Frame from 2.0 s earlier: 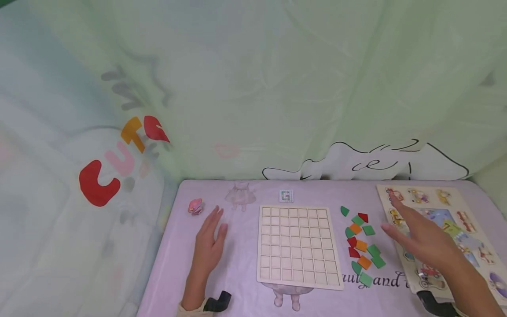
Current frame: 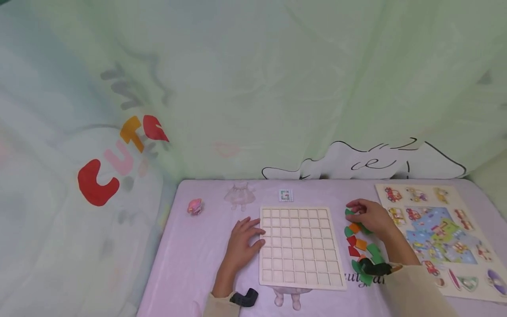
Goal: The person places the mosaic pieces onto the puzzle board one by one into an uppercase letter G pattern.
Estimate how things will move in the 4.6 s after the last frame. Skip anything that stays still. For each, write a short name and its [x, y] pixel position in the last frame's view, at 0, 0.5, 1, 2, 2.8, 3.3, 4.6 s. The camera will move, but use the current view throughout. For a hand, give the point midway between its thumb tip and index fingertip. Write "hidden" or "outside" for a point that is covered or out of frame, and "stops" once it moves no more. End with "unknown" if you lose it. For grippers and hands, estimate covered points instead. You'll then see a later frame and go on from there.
green quarter-circle mosaic piece: [349, 212] [347, 213] [346, 213] [319, 212] [310, 215] [305, 220] [304, 222]
right hand: [357, 211] [359, 215] [359, 214] [326, 211] [322, 215] [319, 219] [319, 224]

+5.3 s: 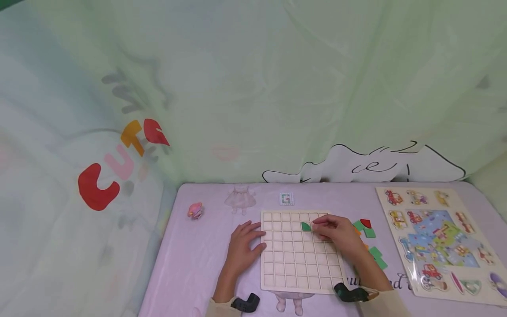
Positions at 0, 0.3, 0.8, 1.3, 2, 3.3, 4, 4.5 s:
orange square mosaic piece: [358, 232] [358, 232] [358, 232] [358, 232] [354, 231] [358, 222] [307, 224] [297, 224]
right hand: [324, 223] [346, 219] [366, 224] [366, 227] [364, 230] [370, 223] [321, 222] [311, 222]

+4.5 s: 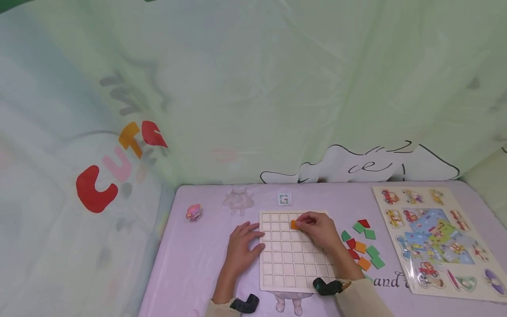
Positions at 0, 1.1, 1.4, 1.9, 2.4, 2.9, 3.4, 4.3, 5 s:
right hand: [309, 222] [308, 223] [307, 224] [308, 224] [338, 221] [365, 227] [369, 226] [367, 231] [364, 229]

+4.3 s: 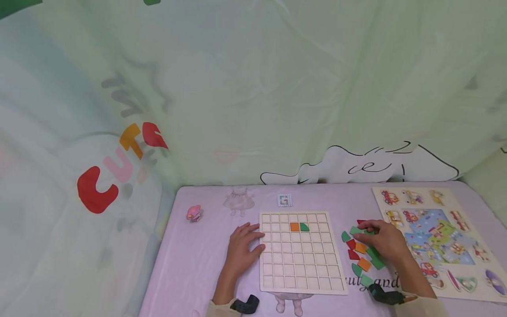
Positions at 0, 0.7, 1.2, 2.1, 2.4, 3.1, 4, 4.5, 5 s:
green square mosaic piece: [356, 231] [355, 229] [323, 221] [284, 220] [284, 224] stops
right hand: [367, 231] [364, 229] [336, 218] [298, 216] [297, 220] [297, 224] [298, 225] [300, 225] [327, 220]

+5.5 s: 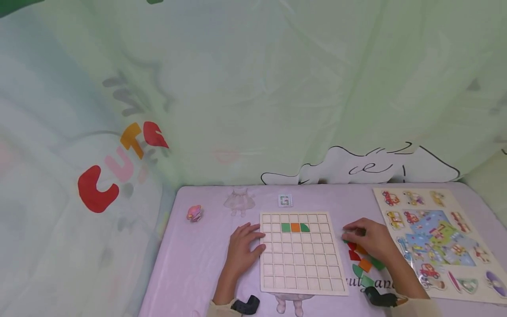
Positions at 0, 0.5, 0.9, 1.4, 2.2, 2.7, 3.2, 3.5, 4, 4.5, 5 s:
green quarter-circle mosaic piece: [345, 237] [346, 236] [348, 236] [349, 232] [312, 224] [283, 226] [277, 226] stops
right hand: [353, 233] [354, 235] [357, 236] [358, 229] [322, 220] [296, 221] [290, 222] stops

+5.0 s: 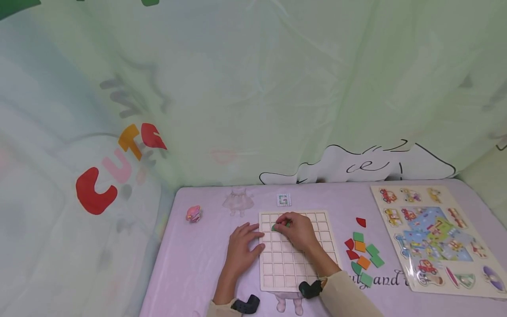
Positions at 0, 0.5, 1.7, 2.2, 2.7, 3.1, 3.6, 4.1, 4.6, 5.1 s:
green square mosaic piece: [359, 237] [359, 237] [359, 237] [359, 237] [359, 237] [357, 237] [357, 238] [357, 237] [352, 233] [314, 232]
right hand: [288, 224] [288, 225] [318, 216] [358, 221] [367, 235] [366, 237] [367, 238] [367, 237] [359, 228] [324, 228]

